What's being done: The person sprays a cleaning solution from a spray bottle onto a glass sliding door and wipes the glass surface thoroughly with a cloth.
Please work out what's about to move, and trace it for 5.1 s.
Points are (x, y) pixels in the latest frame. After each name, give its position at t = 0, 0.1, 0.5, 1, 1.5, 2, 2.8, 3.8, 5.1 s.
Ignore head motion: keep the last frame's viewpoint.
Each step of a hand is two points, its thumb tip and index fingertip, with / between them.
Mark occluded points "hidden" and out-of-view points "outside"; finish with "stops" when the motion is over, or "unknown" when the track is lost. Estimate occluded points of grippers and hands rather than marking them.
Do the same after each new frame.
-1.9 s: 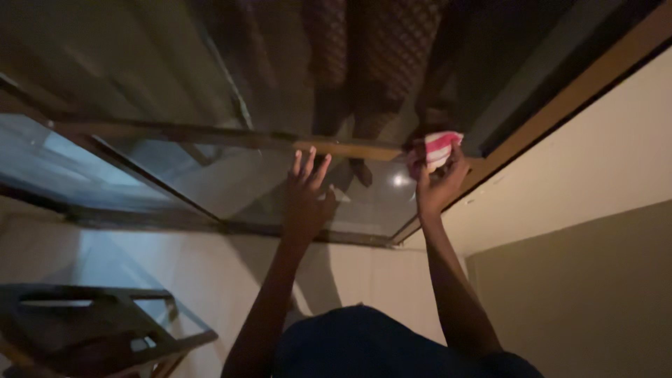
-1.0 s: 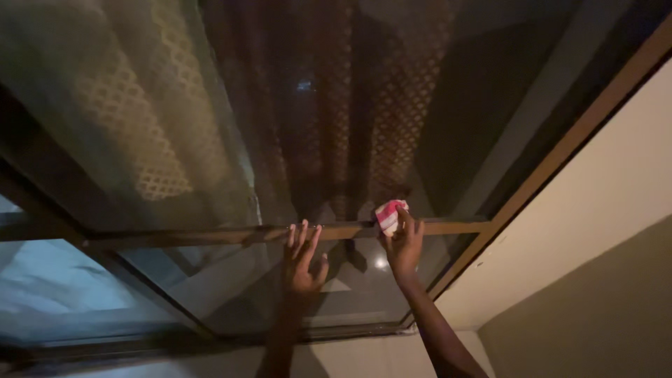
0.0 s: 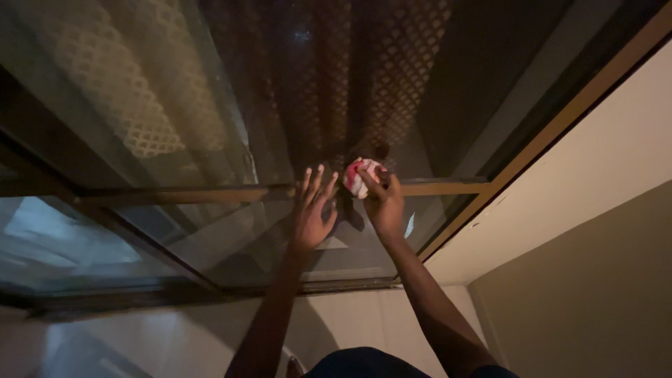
red and white striped cloth: (363, 176) (367, 177) (417, 168) (363, 181) (371, 192) (375, 196) (352, 189) (374, 182) (394, 187)
left hand: (334, 204)/(335, 173) (332, 204)/(332, 172) (321, 190)/(318, 161) (329, 187)/(327, 154) (335, 190)/(329, 157) (336, 195)/(330, 158) (334, 196)/(327, 160) (326, 196)/(325, 164) (328, 196)/(329, 168)
right hand: (371, 192)/(361, 171) (373, 190)/(370, 171) (408, 182)/(423, 163) (364, 190)/(366, 171) (377, 205)/(375, 183) (378, 209)/(379, 188) (350, 205)/(355, 181) (371, 192)/(377, 174) (386, 199)/(397, 179)

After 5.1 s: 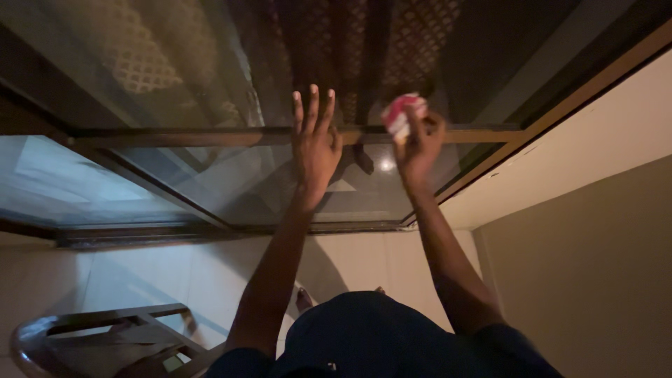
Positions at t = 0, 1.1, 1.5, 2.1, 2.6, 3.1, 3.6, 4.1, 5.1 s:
red and white striped cloth: (403, 116) (472, 126) (444, 125) (362, 133) (427, 124) (486, 115) (409, 121) (452, 125) (424, 131)
left hand: (331, 125)/(331, 92) (330, 126)/(330, 93) (333, 127)/(332, 93) (343, 131)/(341, 94) (330, 131)/(325, 96) (369, 148)/(371, 116) (393, 144)/(394, 105) (391, 144)/(390, 107) (353, 154)/(351, 121)
right hand: (394, 129)/(407, 105) (468, 131)/(472, 118) (433, 134)/(447, 116) (370, 148)/(358, 124) (408, 132)/(432, 113) (475, 130)/(495, 108) (401, 141)/(415, 113) (454, 141)/(459, 117) (413, 145)/(432, 119)

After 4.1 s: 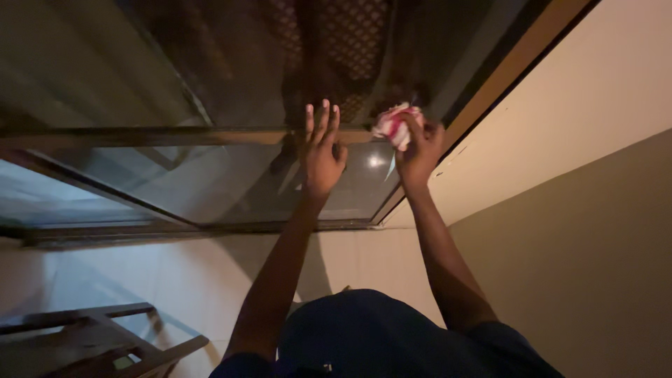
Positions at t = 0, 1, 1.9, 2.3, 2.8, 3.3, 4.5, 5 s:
red and white striped cloth: (399, 125) (371, 131) (295, 120) (265, 125) (255, 134) (258, 136) (242, 133) (247, 70)
left hand: (341, 144)/(335, 106) (299, 152)/(292, 118) (226, 142)/(207, 104) (210, 145)/(199, 107) (218, 152)/(211, 116) (226, 148)/(215, 115) (195, 136)/(178, 99) (165, 115)/(156, 82)
right hand: (403, 142)/(405, 117) (362, 144)/(377, 118) (293, 141)/(296, 110) (262, 139)/(266, 114) (252, 151)/(251, 123) (262, 149)/(257, 126) (248, 144)/(247, 120) (238, 76)/(255, 59)

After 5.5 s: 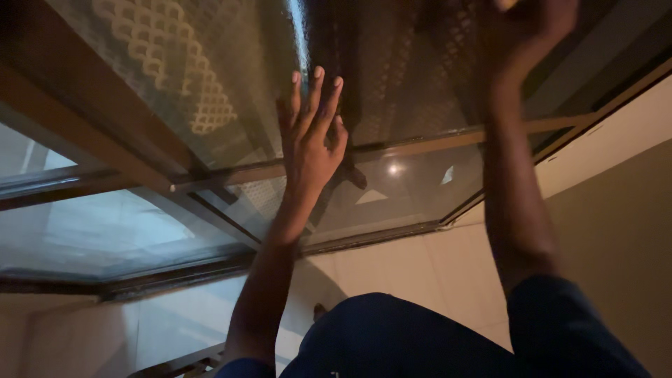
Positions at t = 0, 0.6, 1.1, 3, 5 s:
red and white striped cloth: (505, 4) (384, 57) hidden outside outside
left hand: (335, 117)/(338, 81) (340, 119)/(345, 82) (349, 118)/(353, 81) (317, 124)/(311, 89) (301, 127)/(296, 94)
right hand: (450, 12)/outside (385, 60)/(394, 39) outside (412, 7)/outside (322, 15)/outside

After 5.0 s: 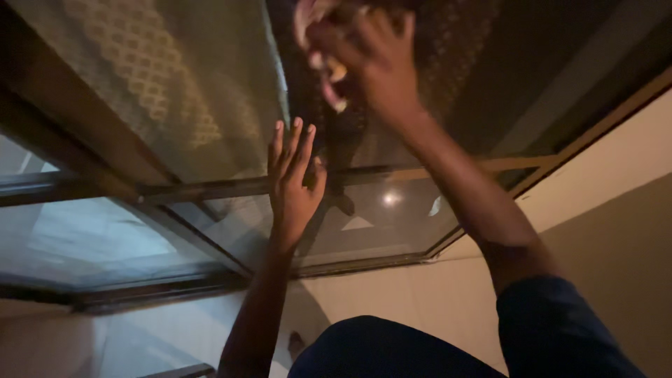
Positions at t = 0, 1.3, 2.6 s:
red and white striped cloth: (323, 44) (360, 91) (379, 99)
left hand: (314, 158)/(311, 127) (301, 166)/(298, 136) (303, 176)/(301, 146)
right hand: (340, 59)/(324, 31) (363, 93)/(366, 58) (375, 87)/(385, 65)

